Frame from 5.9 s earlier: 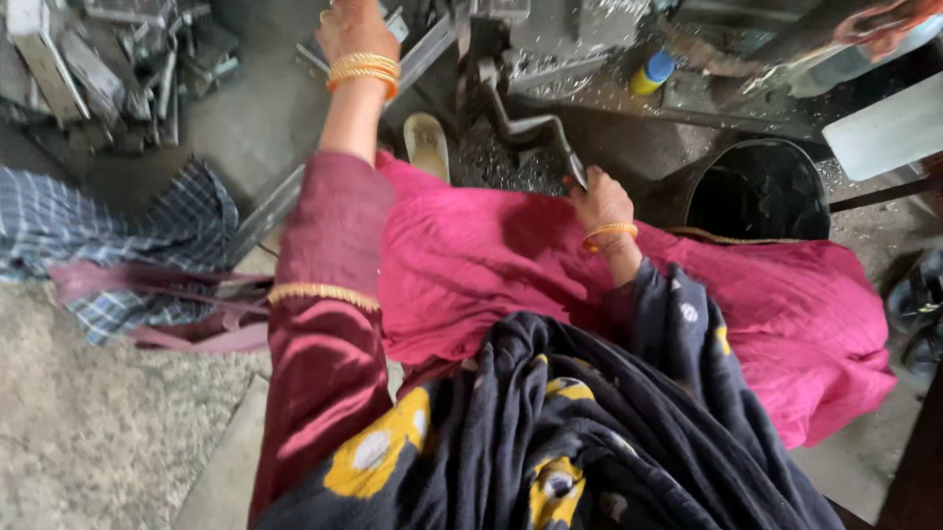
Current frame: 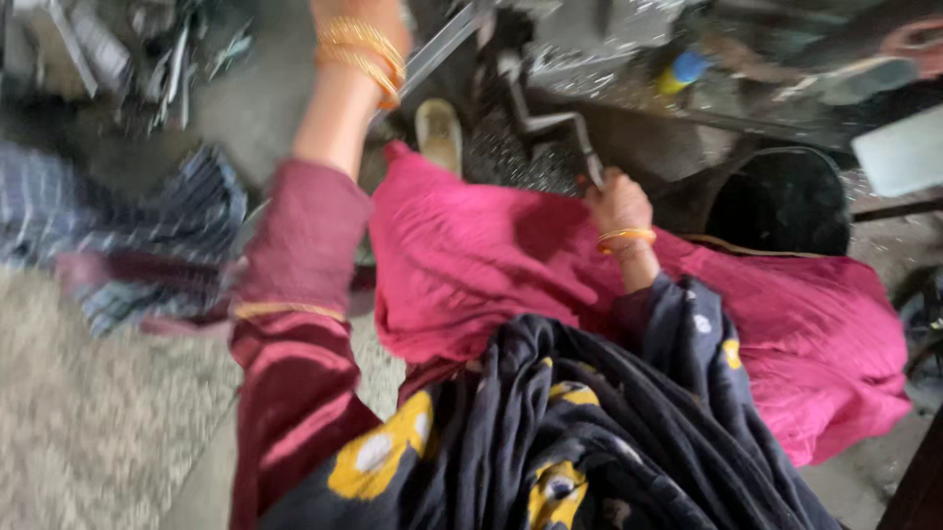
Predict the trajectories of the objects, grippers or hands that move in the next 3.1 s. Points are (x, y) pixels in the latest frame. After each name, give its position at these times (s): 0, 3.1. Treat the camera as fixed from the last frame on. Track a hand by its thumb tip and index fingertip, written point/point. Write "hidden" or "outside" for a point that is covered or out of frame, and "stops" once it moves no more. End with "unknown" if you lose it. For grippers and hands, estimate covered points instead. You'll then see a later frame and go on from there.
left hand: (396, 14)/(381, 10) (573, 15)/outside

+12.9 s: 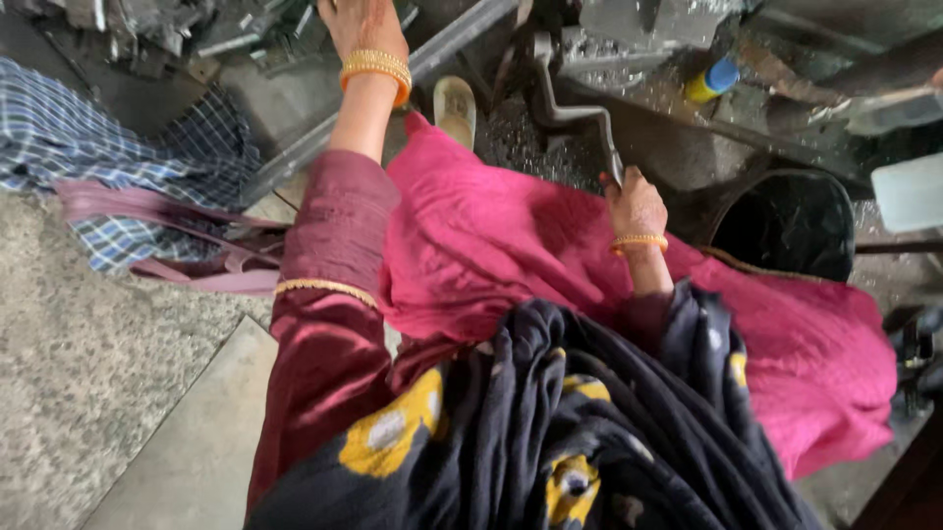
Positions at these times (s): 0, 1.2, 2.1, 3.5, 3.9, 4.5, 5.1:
bent metal crank handle: (597, 112) hidden (603, 111) (601, 112) (604, 121) (608, 137) (617, 127)
left hand: (374, 4)/outside (569, 65)/(577, 43) (616, 21)/(614, 8) unknown
right hand: (603, 179)/(624, 187) (632, 126)/(682, 65) (607, 176)/(612, 181) (603, 172)/(623, 185) (615, 162)/(636, 170) (617, 149)/(634, 153) (613, 153)/(640, 158)

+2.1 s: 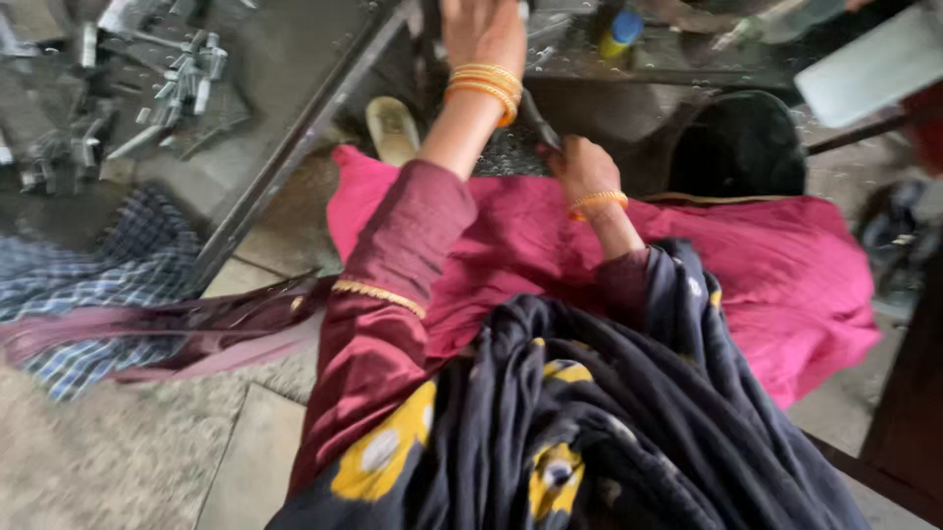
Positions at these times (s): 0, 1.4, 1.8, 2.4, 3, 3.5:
bent metal crank handle: (528, 106) (526, 107) (528, 116) (535, 132) (541, 119) (529, 130)
right hand: (550, 167)/(557, 170) (544, 165)/(569, 170) (549, 153)/(574, 155) (546, 141)/(564, 140) (543, 146)/(572, 143) (549, 174)/(572, 178)

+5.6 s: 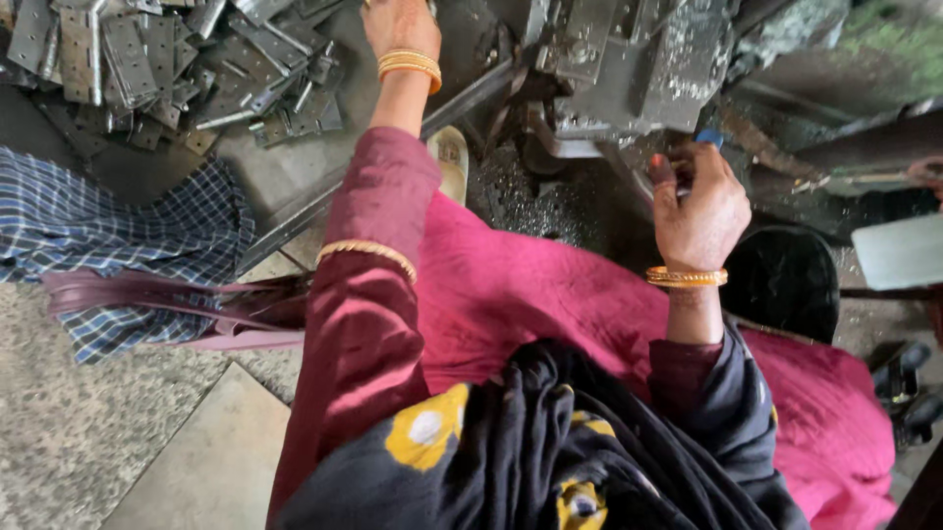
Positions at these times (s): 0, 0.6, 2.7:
bent metal crank handle: (604, 149) (597, 175) (597, 181)
left hand: (416, 11)/(408, 1) (425, 35)/(417, 39) unknown
right hand: (659, 162)/(680, 160) (620, 222)/(640, 211) (599, 235)/(615, 244)

